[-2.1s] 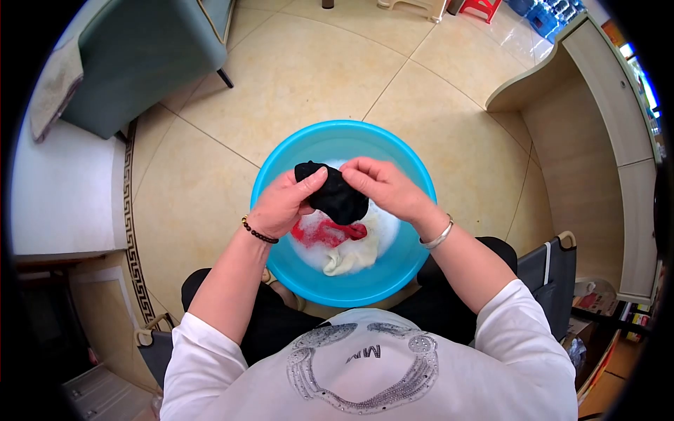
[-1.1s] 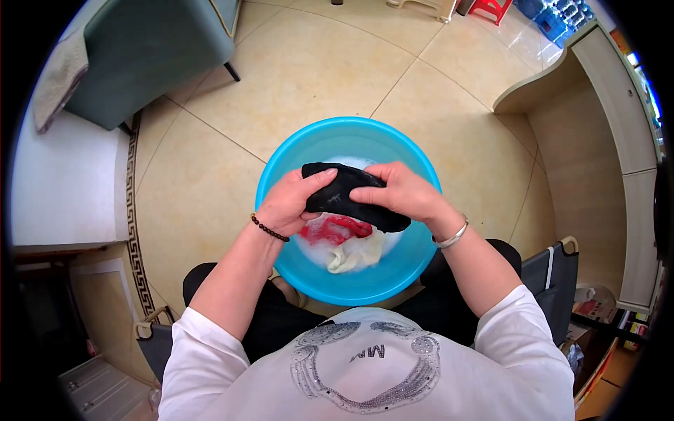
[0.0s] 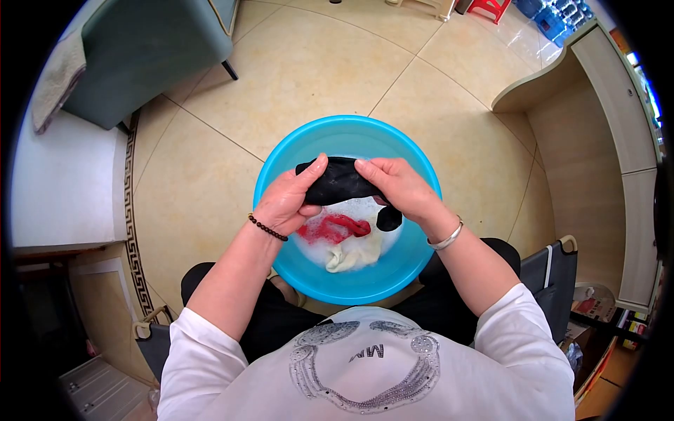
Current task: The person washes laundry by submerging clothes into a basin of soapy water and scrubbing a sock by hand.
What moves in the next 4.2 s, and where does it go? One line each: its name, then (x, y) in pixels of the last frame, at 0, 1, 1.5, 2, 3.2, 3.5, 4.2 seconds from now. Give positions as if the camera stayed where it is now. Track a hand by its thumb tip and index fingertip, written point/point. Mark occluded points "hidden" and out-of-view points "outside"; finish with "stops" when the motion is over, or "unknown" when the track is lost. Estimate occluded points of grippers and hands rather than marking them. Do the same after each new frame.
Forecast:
left hand: (325, 157)/(329, 168) (328, 159)/(333, 167) (306, 151)/(323, 161) (304, 150)/(322, 150) (324, 166)/(326, 149) (330, 177)/(329, 149) (344, 194)/(346, 163)
right hand: (356, 168)/(358, 187) (345, 186)/(342, 189) (362, 157)/(362, 178) (356, 171)/(358, 180) (365, 164)/(371, 186) (367, 162)/(374, 178) (360, 160)/(356, 168)

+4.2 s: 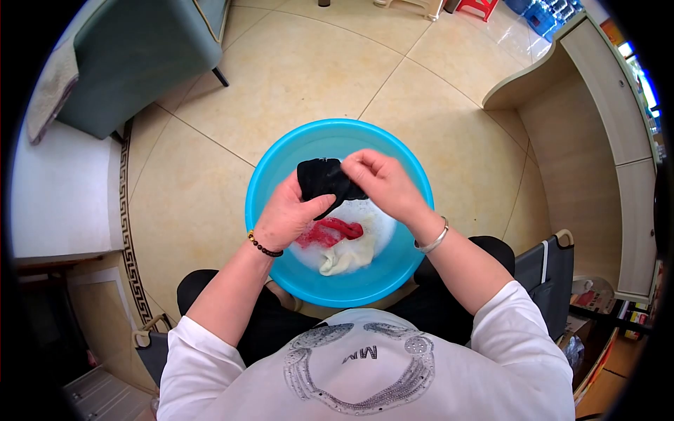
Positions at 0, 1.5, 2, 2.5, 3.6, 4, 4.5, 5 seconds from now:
black sock: (331, 183) (330, 181) (336, 186) (337, 188) (348, 192) (340, 196) (340, 202) (342, 205)
left hand: (333, 197)/(334, 167) (325, 192)/(328, 163) (322, 182)/(324, 164) (341, 199)/(338, 170) (311, 170)/(318, 169) (299, 165)/(309, 162) (317, 167)/(329, 176) (330, 184)/(338, 191)
right hand: (347, 163)/(344, 172) (362, 157)/(362, 161) (355, 160)/(354, 166) (347, 169)/(346, 176) (351, 156)/(345, 178) (349, 189)/(351, 195) (346, 167)/(351, 189) (340, 167)/(346, 193)

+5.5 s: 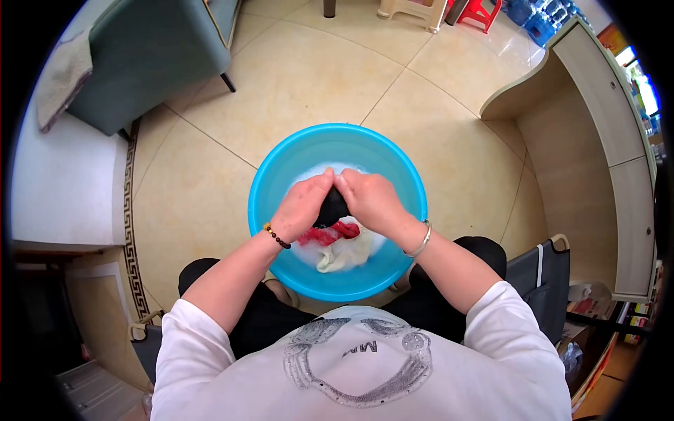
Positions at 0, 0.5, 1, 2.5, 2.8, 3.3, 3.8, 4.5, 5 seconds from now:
black sock: (333, 206) (331, 186) (324, 206) (329, 208) (334, 209) (335, 189) (328, 194) (325, 199) (331, 194)
left hand: (333, 174)/(340, 190) (309, 166)/(322, 168) (324, 178)/(333, 188) (334, 199)/(337, 198) (337, 206)/(338, 208) (325, 189)/(331, 186) (327, 183)/(331, 181) (322, 173)/(329, 181) (315, 172)/(326, 178)
right hand: (332, 185)/(345, 189) (351, 181)/(352, 183) (328, 188)/(341, 183) (332, 176)/(344, 185) (330, 182)/(342, 200) (346, 162)/(351, 174) (339, 180)/(338, 174) (331, 178)/(338, 178) (355, 151)/(353, 172)

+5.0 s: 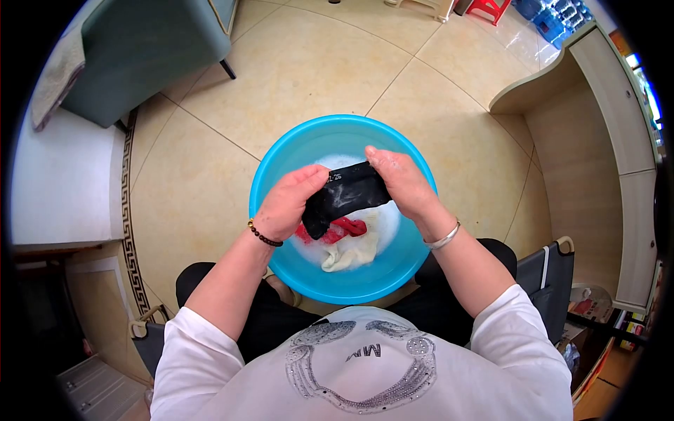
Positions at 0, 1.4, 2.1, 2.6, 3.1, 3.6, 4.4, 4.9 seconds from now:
black sock: (342, 196) (342, 209) (333, 191) (346, 204) (350, 210) (336, 207) (347, 214) (331, 211)
left hand: (325, 172)/(336, 178) (343, 184)/(356, 178) (320, 163)/(334, 161) (329, 168)/(342, 172) (342, 179)/(348, 185) (324, 164)/(340, 170) (341, 185)/(334, 178) (335, 168)/(342, 179)
right hand: (369, 149)/(366, 172) (348, 165)/(344, 167) (348, 169)/(344, 174) (356, 161)/(350, 177) (352, 166)/(353, 179) (334, 191)/(339, 186) (350, 166)/(335, 191) (328, 199)/(339, 183)

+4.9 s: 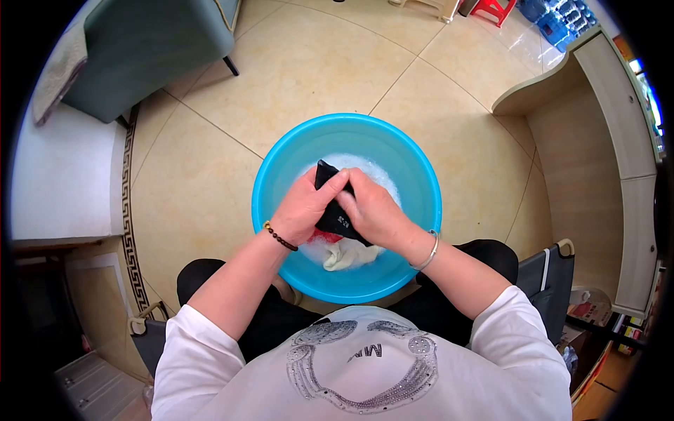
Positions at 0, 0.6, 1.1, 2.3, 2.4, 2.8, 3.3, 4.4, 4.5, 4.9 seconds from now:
black sock: (335, 209) (326, 212) (340, 206) (347, 197) (349, 200) (344, 193) (348, 193) (343, 195) (347, 198) (348, 193)
left hand: (340, 166)/(347, 178) (336, 173)/(343, 182) (328, 163)/(339, 174) (330, 167)/(337, 171) (330, 168)/(337, 171) (334, 172)/(339, 176) (343, 176)/(347, 180) (334, 166)/(344, 168) (341, 171)/(350, 169) (344, 182)/(351, 184)
right hand: (332, 198)/(343, 181) (328, 214)/(345, 214) (343, 179)/(347, 195) (360, 162)/(355, 169) (363, 159)/(353, 170) (355, 177)/(349, 180) (357, 169)/(352, 170) (353, 169)/(356, 177) (365, 156)/(360, 174) (377, 144)/(363, 153)

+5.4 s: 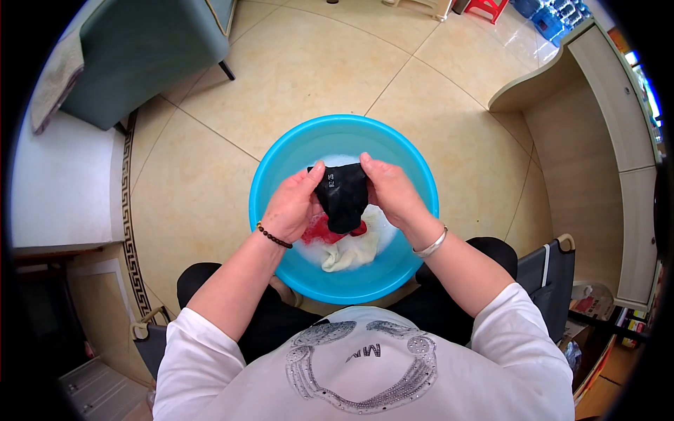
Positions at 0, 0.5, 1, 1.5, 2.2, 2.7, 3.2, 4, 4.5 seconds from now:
black sock: (342, 196) (338, 195) (332, 193) (326, 186) (335, 197) (334, 204) (336, 197) (327, 194) (355, 185)
left hand: (324, 168)/(338, 170) (316, 162)/(329, 169) (312, 160)/(328, 164) (305, 158)/(323, 154) (321, 166)/(334, 179) (332, 178)/(342, 189) (323, 165)/(333, 170) (311, 159)/(329, 164) (352, 203)/(356, 199)
right hand: (360, 160)/(349, 174) (348, 171)/(341, 178) (335, 210)/(331, 201) (342, 183)/(340, 169) (343, 175)/(342, 169) (325, 204)/(337, 202) (342, 173)/(338, 186) (341, 174)/(342, 199) (364, 158)/(358, 157)

